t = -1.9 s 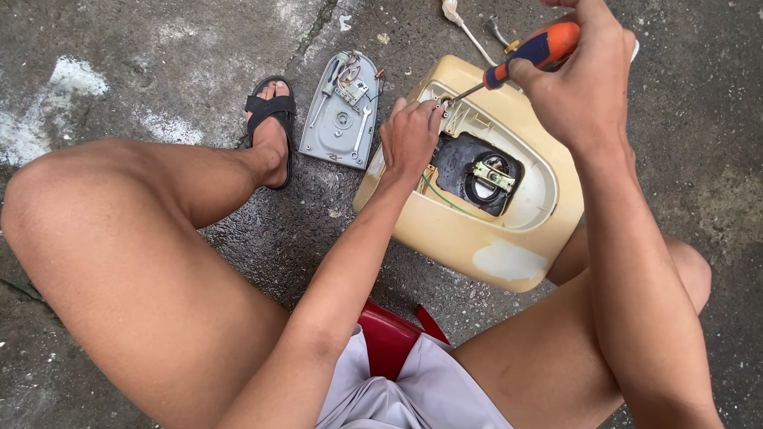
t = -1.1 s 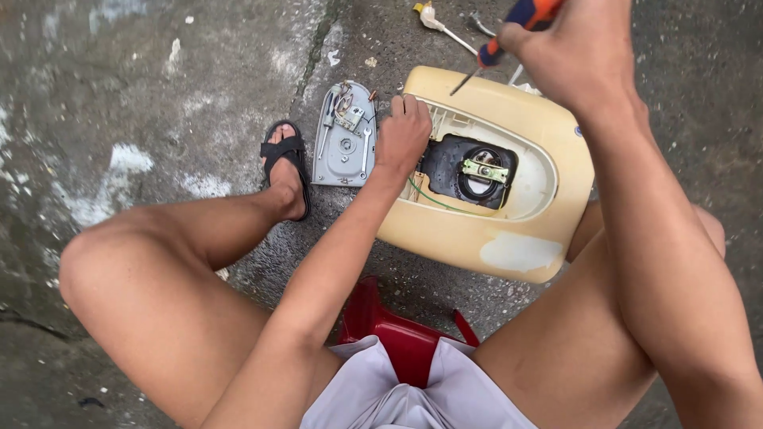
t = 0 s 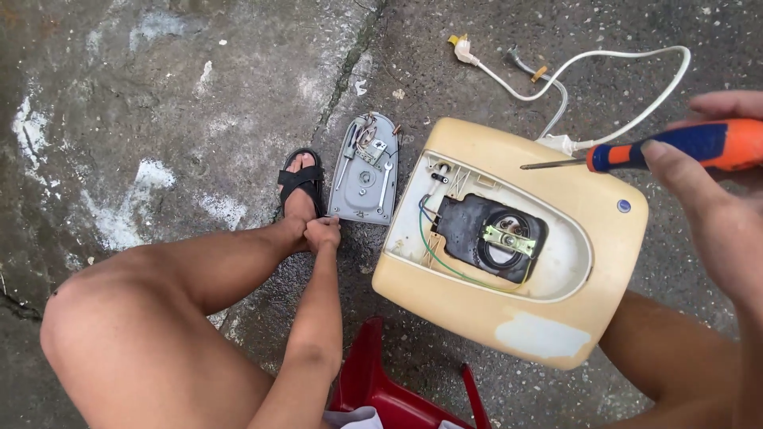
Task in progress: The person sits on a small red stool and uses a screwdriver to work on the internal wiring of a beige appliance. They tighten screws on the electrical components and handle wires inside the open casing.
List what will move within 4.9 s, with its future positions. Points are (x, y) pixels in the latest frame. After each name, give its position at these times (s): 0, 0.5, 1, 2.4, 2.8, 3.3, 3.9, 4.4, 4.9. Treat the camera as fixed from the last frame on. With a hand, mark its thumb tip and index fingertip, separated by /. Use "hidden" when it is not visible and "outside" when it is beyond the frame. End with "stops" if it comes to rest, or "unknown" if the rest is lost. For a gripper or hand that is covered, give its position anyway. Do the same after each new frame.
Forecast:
orange and blue screwdriver: (656, 150) (631, 147) (563, 149) (473, 152) (471, 159) (465, 162) (465, 155) (474, 158) (467, 157)
left hand: (336, 217)/(338, 222) (346, 212)/(342, 217) (347, 151)/(345, 148) (457, 185)/(448, 167) (433, 179)/(458, 126) (412, 179)/(411, 172) (440, 173)/(427, 192) (440, 177)/(428, 189) (439, 177)/(423, 184)
right hand: (655, 143)/(697, 102) (633, 137)/(670, 100) (554, 147)/(578, 118) (449, 137)/(521, 138) (462, 169)/(470, 135) (460, 140)/(479, 97) (453, 139)/(474, 122) (457, 125)/(507, 134) (456, 132)/(486, 111)

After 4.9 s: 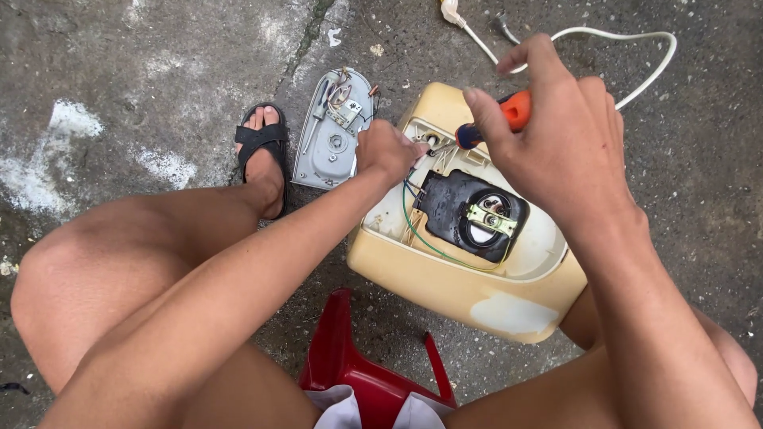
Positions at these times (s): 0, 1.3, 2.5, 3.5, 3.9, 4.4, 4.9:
orange and blue screwdriver: (479, 129) (499, 128) (496, 130) (499, 128) (492, 132) (501, 132) (494, 128)
right hand: (472, 98)/(506, 76) (494, 122)/(520, 55) (471, 110)/(512, 111) (489, 139)/(520, 40) (498, 136)/(519, 69) (501, 146)/(511, 59) (486, 142)/(497, 73)

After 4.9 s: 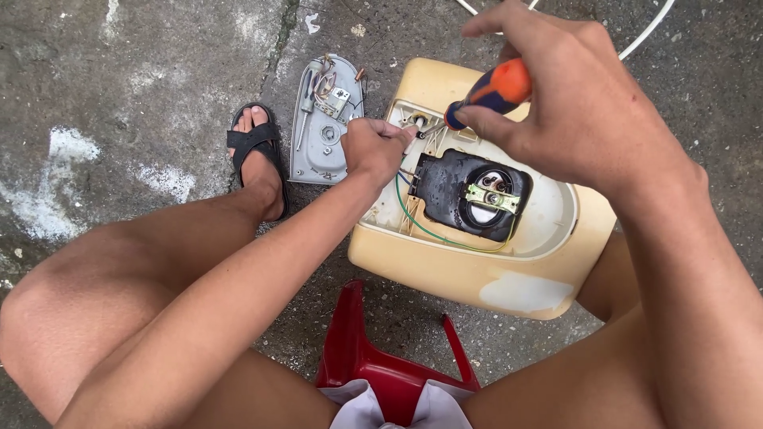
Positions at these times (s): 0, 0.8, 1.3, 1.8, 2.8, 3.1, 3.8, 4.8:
right hand: (464, 121)/(468, 41) (461, 62)/(505, 21) (465, 46)/(522, 50) (462, 124)/(477, 51) (462, 112)/(478, 34) (428, 111)/(470, 53) (441, 79)/(486, 34) (490, 118)/(460, 27)

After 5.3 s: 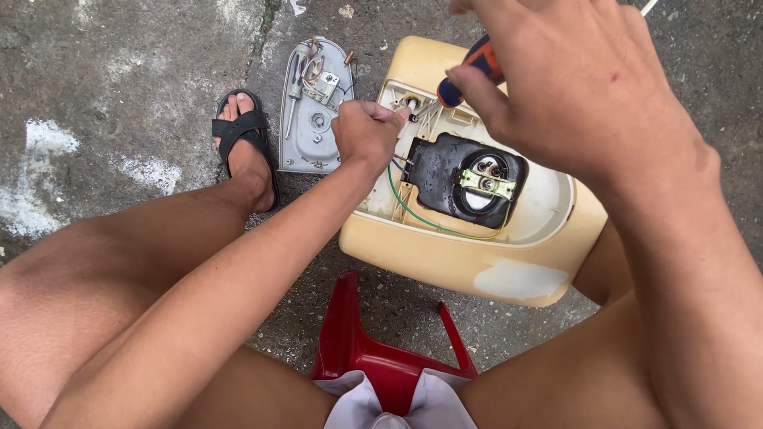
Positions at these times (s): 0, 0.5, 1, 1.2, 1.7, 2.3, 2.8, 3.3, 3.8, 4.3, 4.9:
orange and blue screwdriver: (463, 81) (474, 84) (471, 84) (462, 87) (467, 79) (469, 78) (456, 81) (462, 81) (465, 76) (471, 78) (478, 81)
right hand: (467, 80)/(481, 16) (477, 10)/outside (433, 102)/(456, 12) (443, 60)/(480, 9) (439, 50)/outside (437, 44)/outside (446, 72)/(475, 9) (456, 79)/(474, 10) (453, 82)/(480, 8) (477, 66)/outside (473, 91)/outside

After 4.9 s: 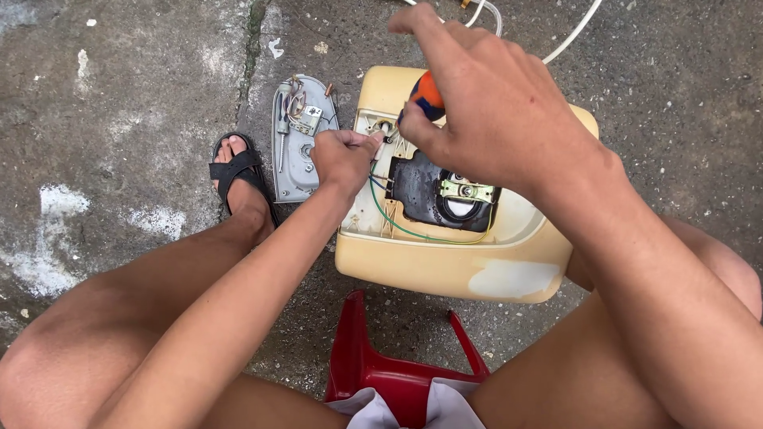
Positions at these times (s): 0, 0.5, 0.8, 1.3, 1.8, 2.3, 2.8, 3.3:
right hand: (416, 113)/(399, 25) (412, 93)/(423, 24) (406, 106)/(423, 20) (411, 116)/(403, 36) (406, 99)/(415, 30) (387, 70)/(432, 32) (389, 75)/(431, 21) (392, 99)/(428, 61)

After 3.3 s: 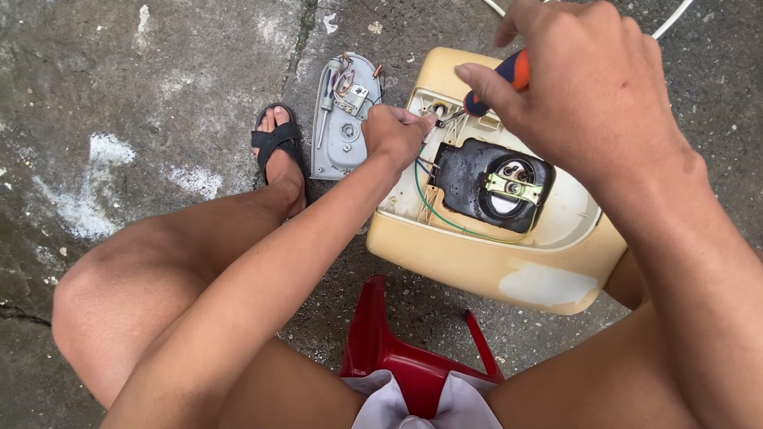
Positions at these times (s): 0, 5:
left hand: (433, 116)/(421, 137) (447, 108)/(397, 122)

